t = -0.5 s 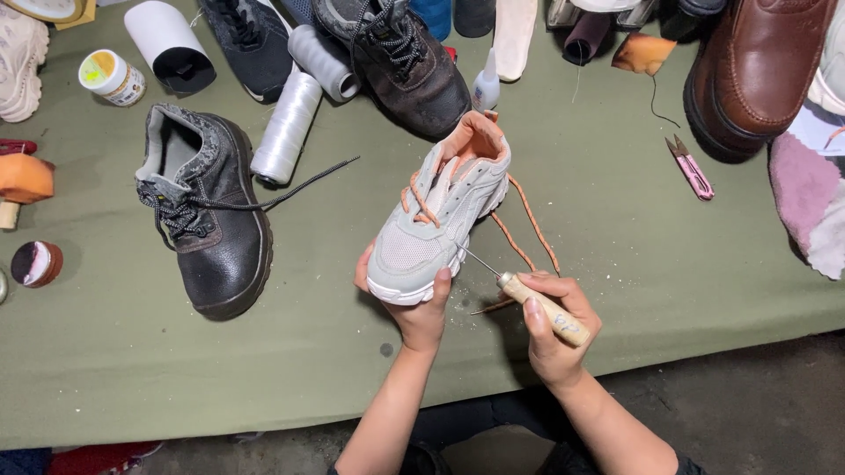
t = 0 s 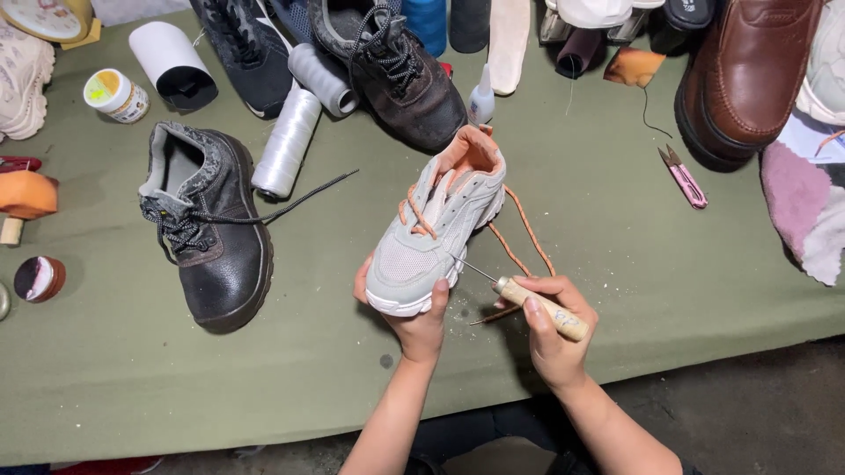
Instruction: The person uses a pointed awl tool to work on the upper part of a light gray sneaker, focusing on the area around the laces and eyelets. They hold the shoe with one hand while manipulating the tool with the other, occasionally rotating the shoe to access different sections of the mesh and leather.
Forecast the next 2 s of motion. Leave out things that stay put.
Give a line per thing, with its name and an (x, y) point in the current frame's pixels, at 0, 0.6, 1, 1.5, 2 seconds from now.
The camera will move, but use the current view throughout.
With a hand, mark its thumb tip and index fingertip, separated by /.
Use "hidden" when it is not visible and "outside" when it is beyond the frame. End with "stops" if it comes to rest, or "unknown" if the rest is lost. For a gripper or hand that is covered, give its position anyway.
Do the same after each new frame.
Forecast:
light gray sneaker with orange laces: (434, 223) (433, 220) (433, 222) (431, 215) (518, 244)
wooden-handled awl: (528, 301) (532, 292) (534, 281) (598, 247) (598, 195)
left hand: (450, 277)/(368, 262) (443, 276)/(367, 258) (448, 275)/(366, 262) (440, 271)/(366, 250) (613, 300)/(655, 310)
right hand: (528, 299)/(518, 287) (535, 287)/(521, 277) (538, 279)/(526, 268) (609, 245)/(601, 234) (645, 216)/(614, 169)

